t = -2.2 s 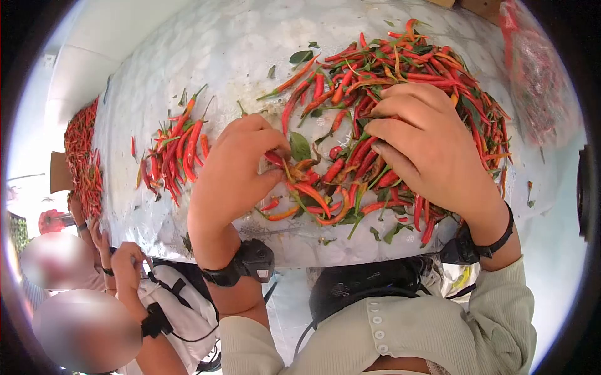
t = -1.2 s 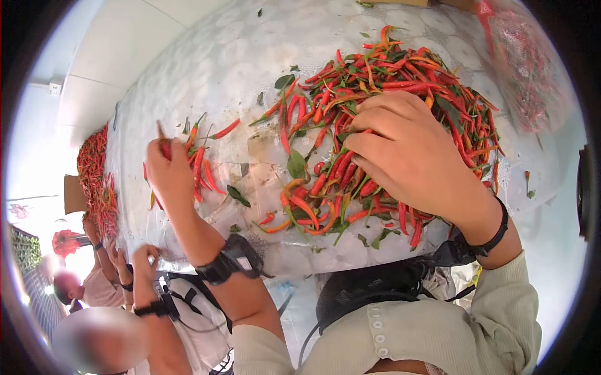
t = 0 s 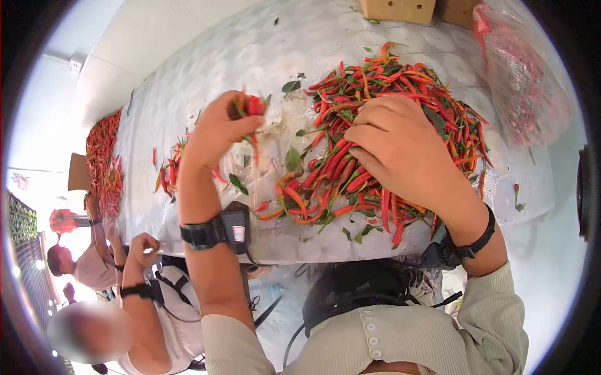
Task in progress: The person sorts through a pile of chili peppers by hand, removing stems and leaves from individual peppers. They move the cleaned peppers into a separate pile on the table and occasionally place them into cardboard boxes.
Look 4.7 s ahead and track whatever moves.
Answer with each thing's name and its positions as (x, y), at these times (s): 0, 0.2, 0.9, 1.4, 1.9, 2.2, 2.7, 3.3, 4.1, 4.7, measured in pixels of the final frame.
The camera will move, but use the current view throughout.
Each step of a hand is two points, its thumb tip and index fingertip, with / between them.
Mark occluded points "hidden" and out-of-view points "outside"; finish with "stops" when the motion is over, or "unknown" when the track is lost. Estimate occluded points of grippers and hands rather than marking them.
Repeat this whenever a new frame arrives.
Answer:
handful of red chilies: (252, 108) (182, 136) hidden hidden hidden hidden hidden hidden hidden hidden
handful of red and orange chilies: hidden hidden (336, 156) (269, 124) (268, 129) (273, 128) (312, 157) (289, 133) (256, 122) (188, 144)
left hand: (260, 119)/(254, 111) (180, 129)/(163, 119) (338, 176)/(333, 138) (280, 128)/(282, 113) (276, 127)/(275, 111) (267, 122)/(273, 108) (315, 172)/(316, 139) (294, 136)/(291, 124) (259, 114)/(261, 106) (189, 139)/(168, 125)
right hand: (361, 147)/(363, 142) (366, 140)/(360, 123) (372, 136)/(369, 116) (353, 158)/(342, 143) (357, 145)/(352, 135) (360, 126)/(354, 107) (354, 155)/(334, 131) (361, 105)/(360, 80) (364, 133)/(359, 101) (373, 110)/(368, 82)

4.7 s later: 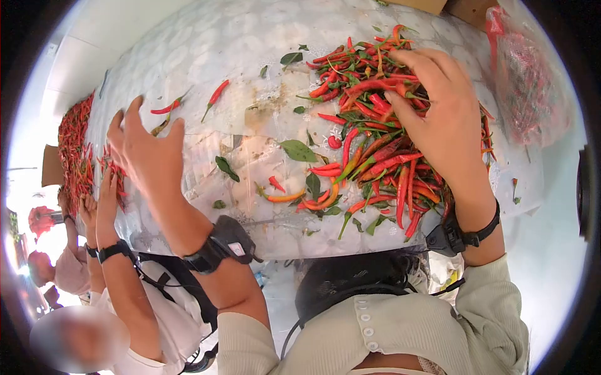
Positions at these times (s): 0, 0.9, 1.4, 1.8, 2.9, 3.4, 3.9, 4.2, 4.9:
few small red and orange chilies: (286, 192) (292, 158) (284, 168) (305, 172) (312, 171) (314, 178) (234, 137) (179, 125) (179, 125)
left hand: (168, 116)/(144, 99) (289, 164)/(300, 145) (273, 184)/(257, 168) (293, 180)/(292, 152) (267, 175)/(267, 150) (306, 187)/(316, 164) (238, 148)/(236, 132) (184, 131)/(166, 117) (242, 158)/(236, 145)
right hand: (399, 90)/(400, 60) (374, 165)/(366, 152) (373, 177)/(353, 161) (375, 177)/(356, 159) (378, 134)/(368, 106) (372, 140)/(358, 115) (375, 161)/(357, 137) (374, 160)/(354, 136) (375, 127)/(369, 97)

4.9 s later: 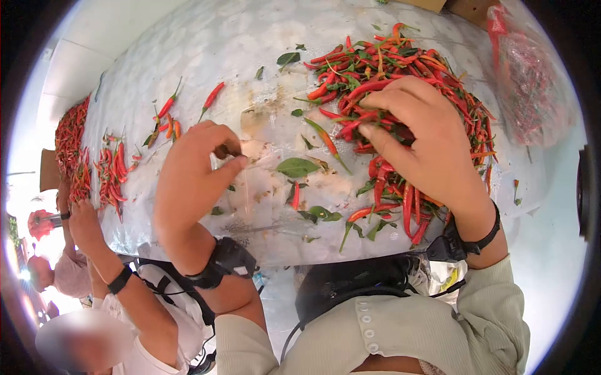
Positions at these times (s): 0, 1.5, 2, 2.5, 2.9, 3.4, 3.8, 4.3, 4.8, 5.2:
handful of long red chilies: hidden (349, 154) (353, 158) (327, 139) (357, 160) (342, 152) (330, 145) (309, 123) (219, 116) (164, 117)
orange chili with dark stem: hidden hidden hidden hidden hidden (382, 152) (373, 160) (370, 153) (365, 168) (366, 155)
left hand: (239, 164)/(232, 151) (342, 170)/(352, 110) (351, 167)/(356, 134) (320, 147)/(328, 122) (351, 167)/(356, 135) (335, 158)/(343, 130) (326, 157)/(336, 123) (306, 127)/(314, 105) (207, 108)/(190, 78) (317, 166)/(326, 145)
right hand: (376, 132)/(371, 101) (399, 173)/(390, 122) (395, 166)/(388, 136) (400, 134)/(395, 111) (406, 175)/(402, 155) (399, 159)/(391, 134) (391, 157)/(380, 145) (388, 154)/(381, 141) (388, 166)/(372, 148) (389, 152)/(375, 134)

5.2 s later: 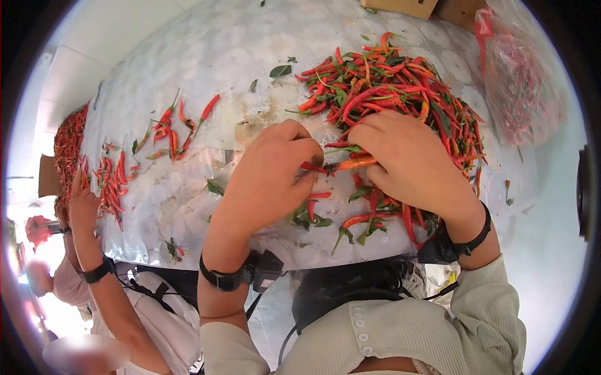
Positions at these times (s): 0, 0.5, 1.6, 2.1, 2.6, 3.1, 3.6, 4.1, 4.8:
large pile of chili peppers: (393, 120) (393, 120) (393, 120) (395, 124) (380, 98) (378, 96) (369, 93) stops
orange chili with dark stem: (355, 163) (358, 123) (202, 95) (159, 167) stops
left hand: (307, 175)/(316, 154) (370, 157)/(345, 119) (173, 115)/(159, 109) (304, 233)/(281, 180) (339, 185)/(328, 148) (300, 111)/(291, 96) (330, 131)/(307, 96) (361, 147)/(340, 102) (316, 109)/(311, 95)
right hand: (376, 159)/(362, 142) (362, 135)/(343, 100) (444, 159)/(427, 116) (418, 224)/(424, 171) (419, 149)/(426, 90) (441, 148)/(457, 93) (489, 162)/(498, 109) (440, 153)/(445, 127) (390, 174)/(382, 131)

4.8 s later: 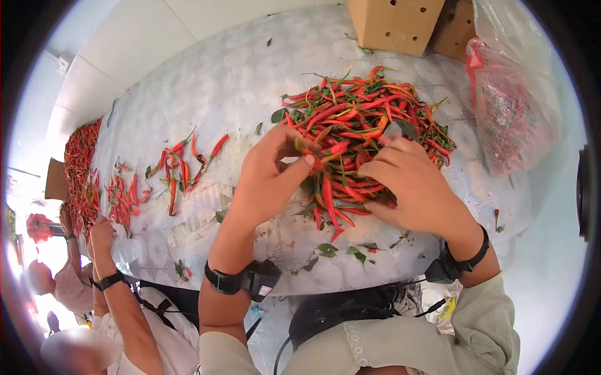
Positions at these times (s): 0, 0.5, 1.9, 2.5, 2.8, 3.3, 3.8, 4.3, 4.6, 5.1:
bunch of red chilies: (315, 152) (287, 134) (303, 148) (217, 137) (141, 165) (159, 174) stops
bunch of red and yellow chilies: hidden hidden hidden hidden hidden hidden hidden (313, 178) (328, 180) (330, 141)
left hand: (311, 158)/(307, 145) (283, 137)/(285, 119) (334, 160)/(318, 138) (241, 122)/(228, 125) (152, 156)/(129, 160) (317, 192)/(300, 155) (298, 169)/(294, 154) (305, 173)/(294, 161) (316, 182)/(306, 163) (330, 168)/(316, 136)
right hand: (376, 213)/(368, 175) (375, 190)/(362, 168) (341, 158)/(339, 147) (379, 146)/(371, 134) (344, 189)/(338, 160) (359, 179)/(352, 166) (359, 173)/(355, 154) (351, 190)/(346, 178) (352, 182)/(347, 167) (348, 163)/(348, 141)

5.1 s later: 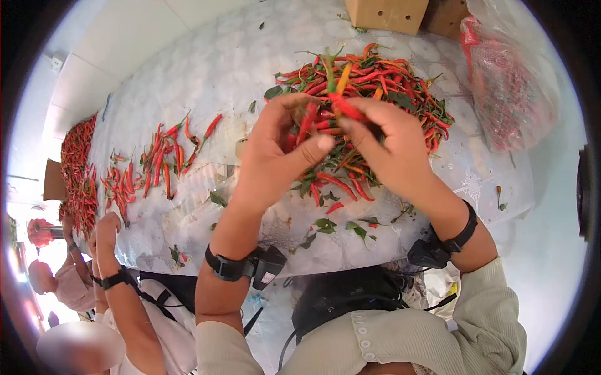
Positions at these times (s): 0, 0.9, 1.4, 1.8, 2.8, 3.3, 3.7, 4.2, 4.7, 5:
bunch of red and yellow chilies: (324, 108) (314, 141) (328, 130) (309, 130) (147, 180) (147, 180) (147, 180) (147, 180) hidden hidden
bunch of red chilies with green stems: hidden hidden hidden hidden hidden (336, 90) (348, 103) (277, 88) (182, 121) (140, 170)
left hand: (324, 133)/(310, 104) (315, 130)/(320, 119) (332, 152)/(319, 144) (315, 131)/(313, 125) (311, 132)/(299, 113) (339, 121)/(337, 73) (346, 131)/(350, 99) (293, 95)/(283, 75) (180, 119)/(176, 109) (146, 165)/(123, 152)
right hand: (344, 129)/(343, 107) (339, 146)/(333, 130) (321, 153)/(318, 141) (364, 107)/(359, 95) (377, 102)/(382, 87) (381, 94)/(392, 80) (383, 108)/(384, 94) (388, 98)/(392, 82) (383, 105)/(384, 82) (386, 108)/(385, 92)

